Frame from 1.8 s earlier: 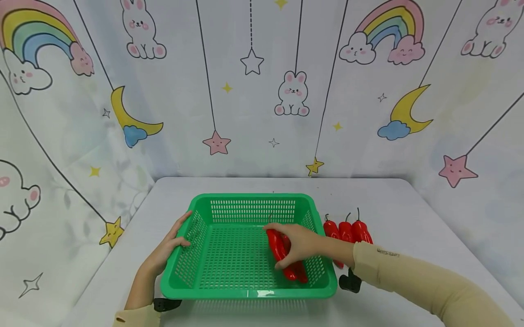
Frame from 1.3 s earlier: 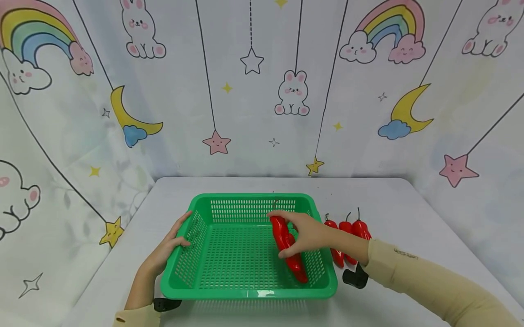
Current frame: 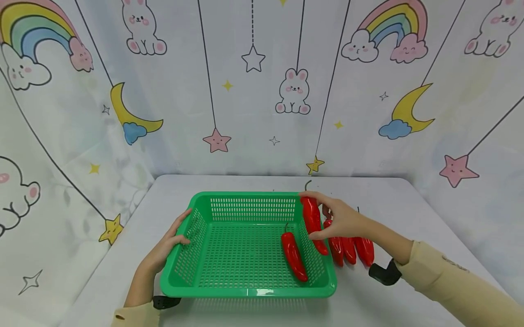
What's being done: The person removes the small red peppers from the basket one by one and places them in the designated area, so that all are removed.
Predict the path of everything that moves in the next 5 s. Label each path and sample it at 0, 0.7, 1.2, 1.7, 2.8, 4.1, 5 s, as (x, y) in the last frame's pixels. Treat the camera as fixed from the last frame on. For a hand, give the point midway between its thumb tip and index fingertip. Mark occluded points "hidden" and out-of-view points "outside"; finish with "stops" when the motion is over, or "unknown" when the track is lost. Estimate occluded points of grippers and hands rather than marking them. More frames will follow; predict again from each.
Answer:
red pepper: (314, 223) (338, 216) (354, 216) (369, 219) (383, 236) (382, 244) (381, 243)
right hand: (307, 216) (333, 213) (349, 211) (363, 213) (376, 230) (376, 239) (374, 240)

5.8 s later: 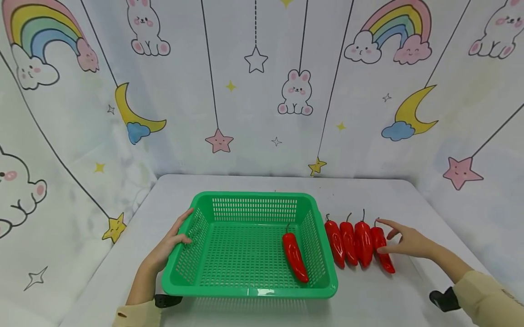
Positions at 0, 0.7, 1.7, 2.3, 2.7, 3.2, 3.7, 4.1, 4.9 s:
right hand: (381, 238) (376, 225) (341, 219) (316, 215) (306, 215) (294, 220) (287, 223) (284, 230) (282, 242)

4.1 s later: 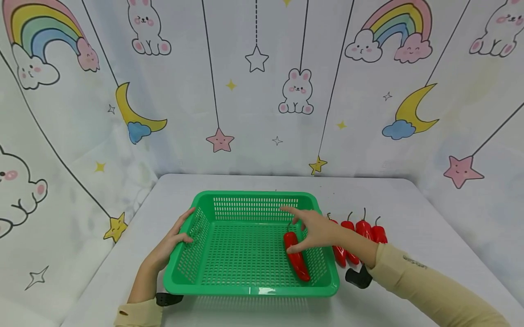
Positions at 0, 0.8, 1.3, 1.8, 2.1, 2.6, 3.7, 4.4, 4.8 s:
right hand: (285, 229) (283, 241) (283, 246) (281, 251) (281, 253) (281, 258) (279, 251) (278, 247) (278, 244)

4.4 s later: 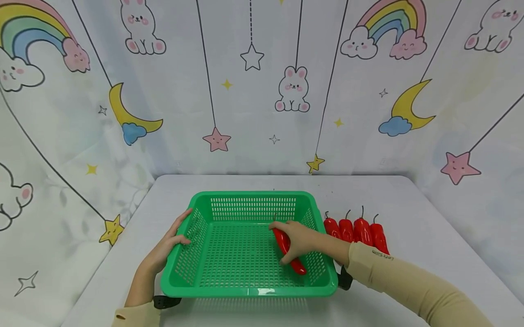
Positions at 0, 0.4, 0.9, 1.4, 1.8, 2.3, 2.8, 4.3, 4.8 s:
red pepper: (287, 250) (288, 249) (289, 245) (292, 243) (297, 238) (311, 232) (326, 225) (386, 219) (397, 223)
right hand: (276, 247) (276, 244) (276, 240) (278, 238) (284, 232) (298, 225) (313, 220) (376, 213) (389, 214)

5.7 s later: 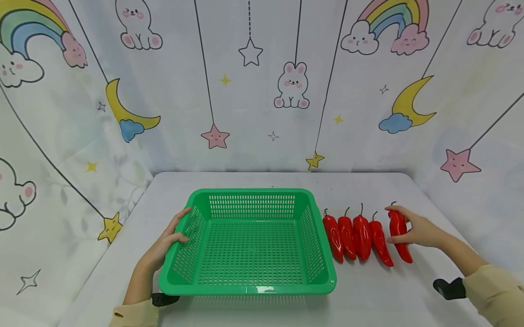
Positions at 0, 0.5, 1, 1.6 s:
red pepper: (400, 235) (397, 242) stops

